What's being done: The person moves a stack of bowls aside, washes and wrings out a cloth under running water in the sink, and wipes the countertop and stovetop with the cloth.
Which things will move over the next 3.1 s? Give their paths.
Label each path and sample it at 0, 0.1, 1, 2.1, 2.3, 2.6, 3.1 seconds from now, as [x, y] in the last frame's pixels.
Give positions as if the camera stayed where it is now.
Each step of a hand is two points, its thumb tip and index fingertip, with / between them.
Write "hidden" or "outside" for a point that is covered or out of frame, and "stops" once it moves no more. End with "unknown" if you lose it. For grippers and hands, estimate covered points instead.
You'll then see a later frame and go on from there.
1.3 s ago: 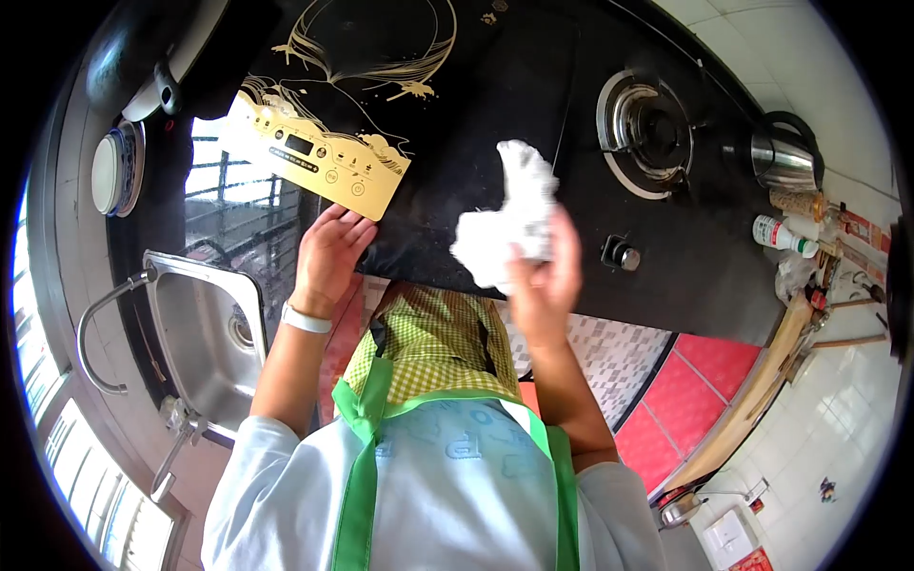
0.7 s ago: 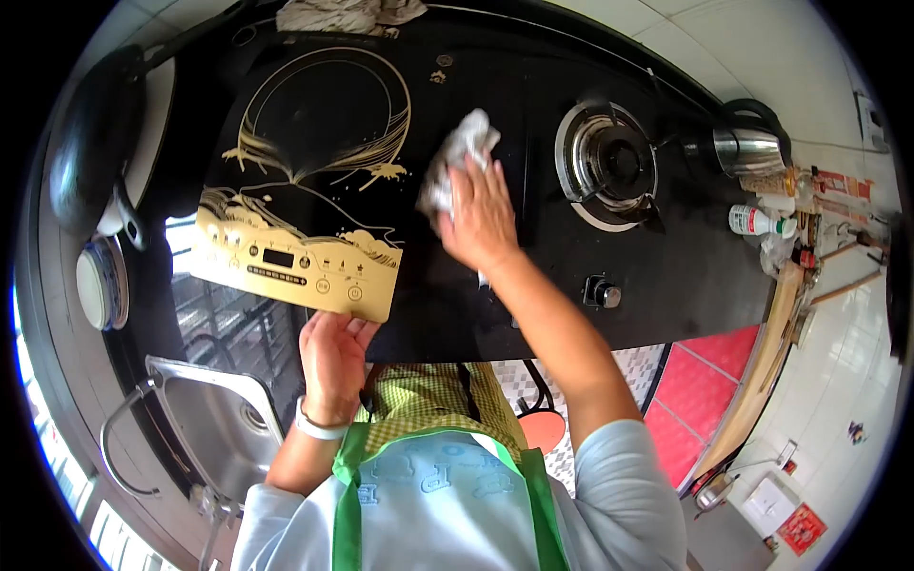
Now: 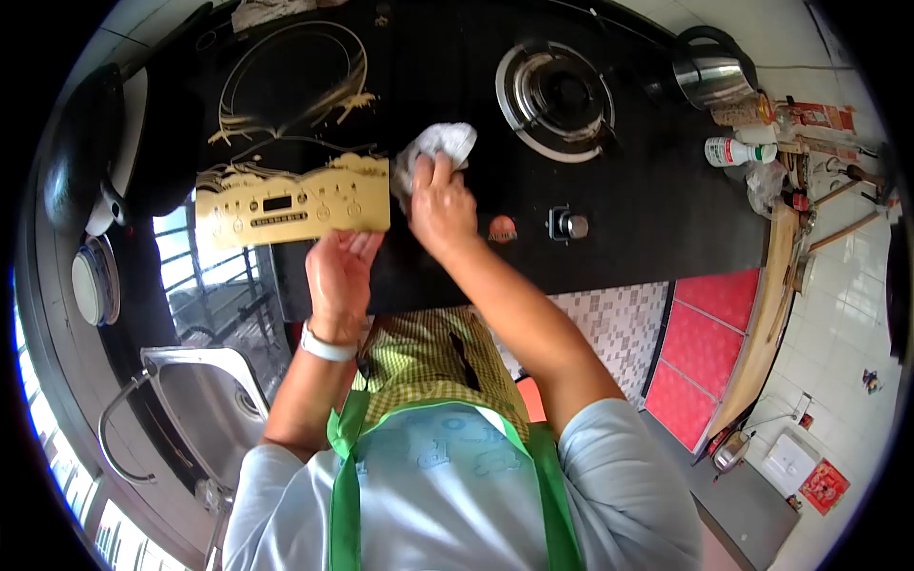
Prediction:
white cloth: [433, 157] [422, 203] [650, 275] [646, 275] [619, 194] [591, 214] [516, 183]
left hand: [337, 223]/[357, 212] [343, 220]/[363, 212] [337, 301]/[352, 289] [420, 281]/[436, 274] [411, 287]/[425, 277] [396, 283]/[411, 276] [375, 267]/[388, 259]
right hand: [425, 185]/[428, 160] [414, 243]/[417, 210] [663, 264]/[677, 250] [669, 259]/[662, 242] [608, 188]/[620, 174] [581, 201]/[591, 186] [485, 181]/[478, 165]

